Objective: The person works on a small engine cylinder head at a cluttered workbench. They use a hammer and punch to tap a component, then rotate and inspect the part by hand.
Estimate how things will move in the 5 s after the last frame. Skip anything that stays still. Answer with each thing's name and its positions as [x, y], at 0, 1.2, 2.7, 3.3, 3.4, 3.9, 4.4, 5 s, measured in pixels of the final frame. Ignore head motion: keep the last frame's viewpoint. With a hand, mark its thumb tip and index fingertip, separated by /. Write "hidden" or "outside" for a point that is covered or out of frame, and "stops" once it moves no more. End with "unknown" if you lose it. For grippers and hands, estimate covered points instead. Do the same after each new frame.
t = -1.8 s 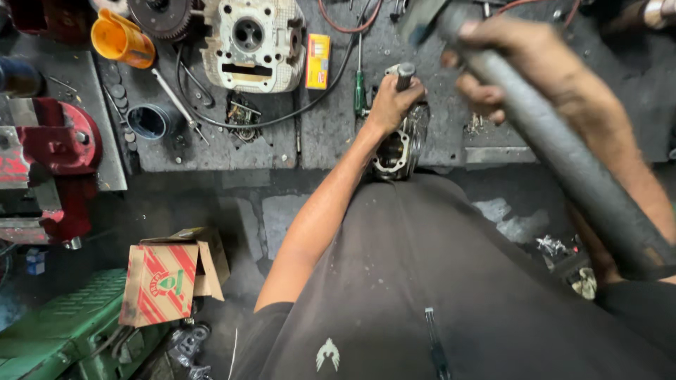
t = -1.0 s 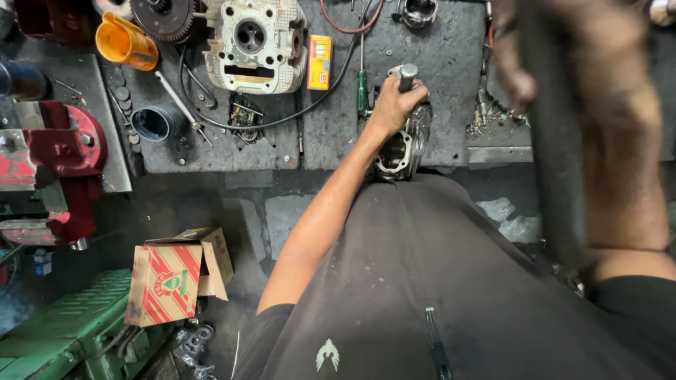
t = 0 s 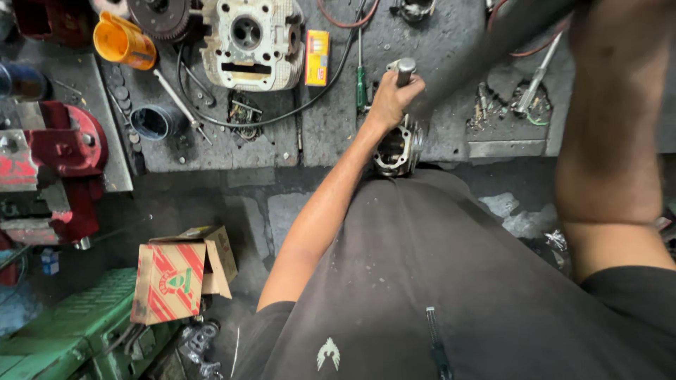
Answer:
steel-handled hammer: hidden [572, 94] [574, 92] [523, 120] [539, 107] [499, 131] [516, 41] [560, 90]

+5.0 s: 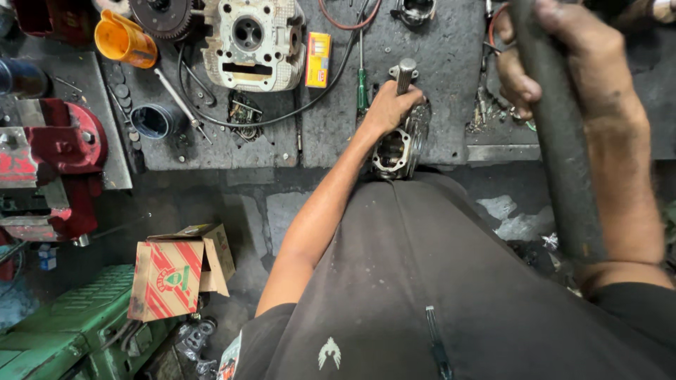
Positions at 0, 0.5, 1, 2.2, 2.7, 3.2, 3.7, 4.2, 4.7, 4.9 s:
steel-handled hammer: [553, 95] [518, 147] [546, 161] hidden [579, 140] stops
steel punch: [404, 79] [359, 21] [396, 30] stops
small cylinder head with intake pipe: [399, 139] [395, 138] [393, 141] [419, 80] [427, 88] [434, 94] [440, 91] stops
small engine valve: hidden hidden hidden [569, 70] [454, 82] [443, 84] [448, 81] [453, 80] [456, 77] [457, 73]
left hand: [421, 90]/[412, 103] [374, 28]/[356, 10] [406, 98]/[383, 85] [365, 130]/[362, 94] [404, 106]/[392, 89] [414, 112]/[400, 94] [417, 111]/[405, 92] [419, 112]/[408, 94] [421, 110]/[408, 98] [421, 111]/[411, 102]
right hand: [537, 10]/[506, 40] [501, 133]/[513, 126] [534, 150]/[557, 147] [554, 67]/[581, 65] [470, 71]/[482, 66] [447, 78]/[457, 75] [443, 101]/[446, 86] [456, 101]/[465, 68] [462, 101]/[471, 62] [466, 95]/[483, 54]

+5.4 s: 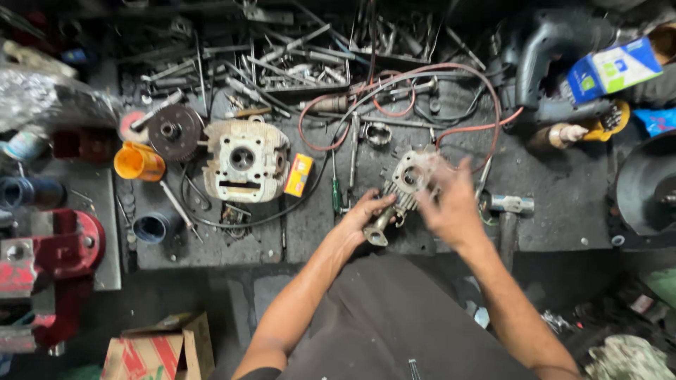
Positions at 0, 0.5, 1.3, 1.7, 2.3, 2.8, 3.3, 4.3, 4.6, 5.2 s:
right hand: [416, 194]/[429, 158] [420, 191]/[438, 157] [431, 187]/[448, 159] [412, 200]/[416, 179] [420, 195]/[433, 167] [422, 200]/[430, 172] [421, 195]/[423, 174] [423, 206]/[422, 186] [428, 202]/[424, 182] [409, 196]/[411, 189]

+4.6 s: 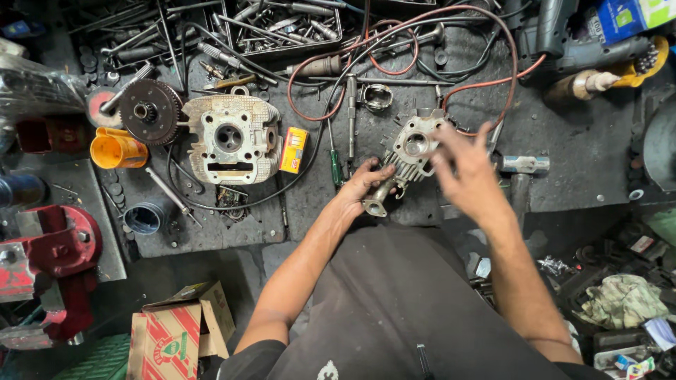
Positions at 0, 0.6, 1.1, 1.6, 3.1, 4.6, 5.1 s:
small cylinder head with intake pipe: [412, 152] [411, 153] [413, 152] [414, 151] [419, 134] [406, 126] [410, 122]
left hand: [391, 168]/[383, 160] [390, 167]/[385, 159] [392, 167]/[383, 159] [395, 167]/[387, 159] [406, 154]/[400, 152] [395, 144]/[393, 143] [398, 139]/[391, 133]
right hand: [434, 161]/[429, 138] [414, 155]/[415, 147] [416, 155]/[423, 144] [417, 154]/[424, 143] [439, 115]/[451, 110] [413, 134]/[412, 125] [427, 108]/[433, 80]

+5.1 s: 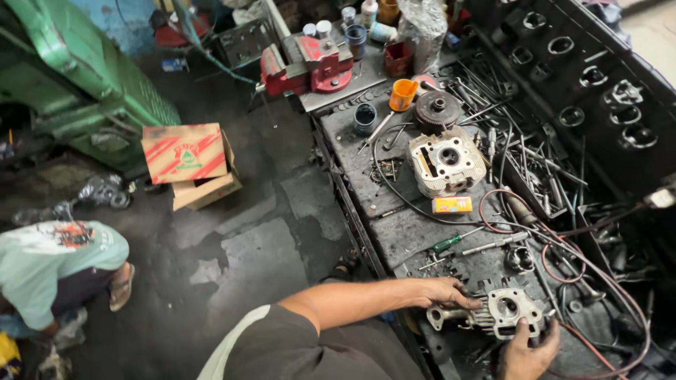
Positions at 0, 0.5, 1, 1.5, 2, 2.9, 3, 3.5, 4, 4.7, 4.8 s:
small cylinder head with intake pipe: [499, 312] [435, 281] [411, 227] [418, 231] [406, 229] [443, 312] [451, 327] [464, 352] stops
left hand: [477, 306]/[471, 301] [413, 280]/[406, 270] [395, 236]/[393, 231] [399, 245]/[397, 242] [394, 242]/[387, 238] [420, 316]/[419, 297] [430, 331]/[429, 311] [446, 355]/[440, 332] [441, 351]/[431, 330] [435, 349]/[428, 335] [435, 348]/[429, 334]
right hand: [524, 321]/[549, 318] [478, 296]/[480, 279] [418, 229]/[420, 222] [419, 232]/[421, 229] [410, 231]/[414, 224] [445, 314]/[453, 307] [454, 329]/[461, 324] [474, 362]/[480, 355] stops

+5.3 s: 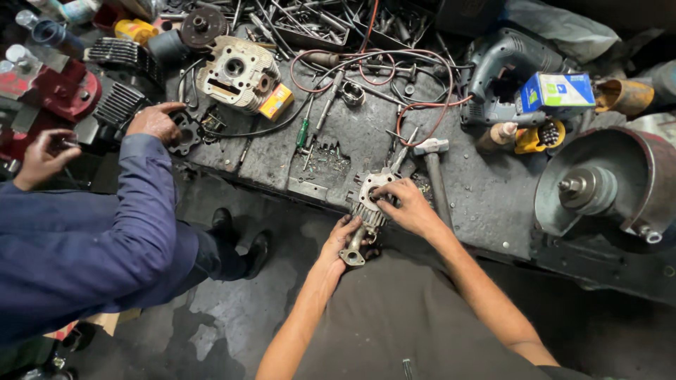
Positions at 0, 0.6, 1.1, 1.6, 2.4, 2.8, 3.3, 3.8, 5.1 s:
small cylinder head with intake pipe: [372, 204] [372, 208] [375, 206] [378, 204] [381, 193] [384, 190] [382, 186] [381, 191] [379, 198]
left hand: [358, 220]/[353, 216] [359, 223]/[354, 219] [360, 221]/[355, 219] [363, 218]/[365, 217] [369, 208]/[370, 205] [369, 206]/[368, 202] [370, 201]/[370, 200] [365, 204]/[370, 202] [363, 211]/[360, 212]
right hand: [381, 205]/[376, 196] [377, 208]/[376, 197] [384, 212]/[383, 193] [382, 206]/[381, 187] [387, 197]/[388, 171] [391, 190]/[396, 166] [391, 194]/[395, 169] [389, 196]/[390, 174] [394, 194]/[399, 173]

